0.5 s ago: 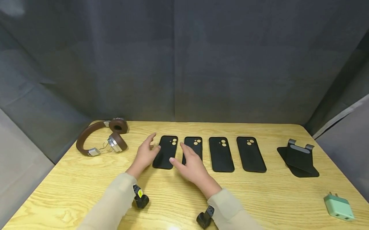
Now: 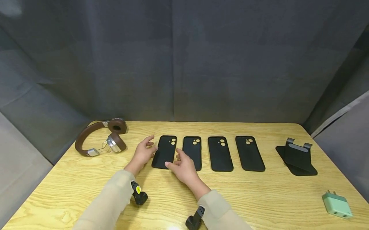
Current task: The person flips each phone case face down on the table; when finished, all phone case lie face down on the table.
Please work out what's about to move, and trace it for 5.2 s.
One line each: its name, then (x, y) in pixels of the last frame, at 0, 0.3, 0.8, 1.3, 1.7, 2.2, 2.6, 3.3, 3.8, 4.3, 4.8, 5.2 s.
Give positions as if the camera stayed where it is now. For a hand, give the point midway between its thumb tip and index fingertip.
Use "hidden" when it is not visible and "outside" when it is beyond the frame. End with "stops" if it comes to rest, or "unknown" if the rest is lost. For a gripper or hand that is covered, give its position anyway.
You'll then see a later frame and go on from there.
black phone case: (164, 152) (164, 152) (164, 153) (161, 153) (160, 152) (159, 151) (157, 149) (158, 149) (159, 148) (161, 147) stops
left hand: (162, 140) (161, 144) (162, 150) (159, 150) (158, 150) (157, 147) (156, 144) (163, 138) (165, 138) (168, 138) (168, 138) (162, 140)
right hand: (178, 154) (176, 156) (175, 158) (173, 160) (171, 159) (170, 158) (169, 158) (166, 160) (167, 156) (163, 152) (165, 152) (167, 149)

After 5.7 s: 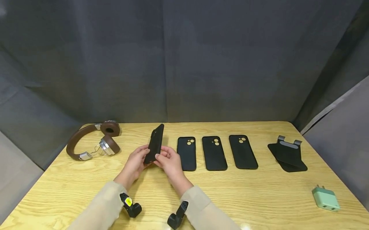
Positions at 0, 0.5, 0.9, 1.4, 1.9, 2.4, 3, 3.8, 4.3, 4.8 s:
black phone case: (155, 144) (151, 145) (152, 148) stops
left hand: (156, 146) (150, 146) (151, 149) (153, 150) (154, 153) (155, 151) (153, 149) (169, 148) (180, 151) (182, 153)
right hand: (164, 149) (166, 151) (165, 156) (165, 159) (167, 159) (167, 156) (167, 155) (195, 151) (199, 157) (198, 158)

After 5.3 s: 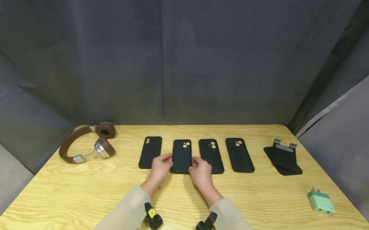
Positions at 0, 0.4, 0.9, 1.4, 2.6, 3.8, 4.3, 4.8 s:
black phone case: (182, 157) (182, 154) (179, 148) (175, 147) (176, 153) (178, 154) (181, 152) (183, 145)
left hand: (178, 156) (178, 153) (176, 146) (177, 139) (182, 143) (184, 144) (181, 146) (182, 152)
right hand: (197, 161) (197, 159) (194, 157) (187, 158) (184, 163) (182, 159) (186, 155) (188, 150)

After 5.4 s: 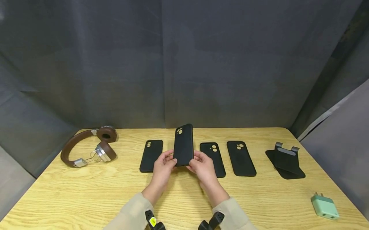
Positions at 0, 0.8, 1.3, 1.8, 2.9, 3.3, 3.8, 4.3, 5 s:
black phone case: (183, 146) (181, 154) (181, 159) (181, 158) (179, 154) stops
left hand: (181, 154) (180, 162) (181, 165) (181, 164) (179, 162) (192, 162) (206, 165) (209, 165) (210, 166)
right hand: (196, 155) (193, 164) (193, 166) (194, 164) (195, 164) (213, 161) (229, 166) stops

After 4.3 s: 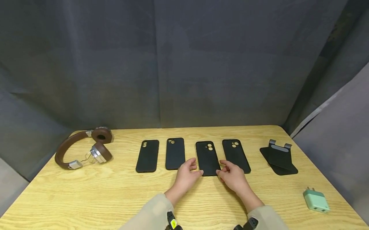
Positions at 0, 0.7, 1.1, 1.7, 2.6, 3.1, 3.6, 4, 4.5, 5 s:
left hand: (205, 163) (205, 165) (205, 164) (204, 162) (204, 155) (208, 152) (213, 152) stops
right hand: (223, 165) (223, 165) (223, 166) (221, 166) (214, 166) (213, 167) (214, 168) (217, 163) (215, 160) (214, 161)

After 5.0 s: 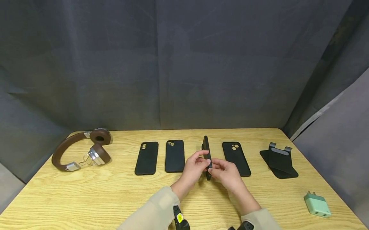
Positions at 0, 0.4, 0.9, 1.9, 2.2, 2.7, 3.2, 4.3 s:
black phone case: (207, 157) (207, 157) (210, 152) (209, 150) (208, 153) (207, 159) (206, 159) (202, 154)
left hand: (214, 154) (212, 154) (210, 158) (205, 158) (205, 161) (204, 165) (204, 164) (201, 161)
right hand: (214, 163) (214, 163) (217, 158) (224, 161) (223, 165) (221, 169) (220, 168) (217, 164)

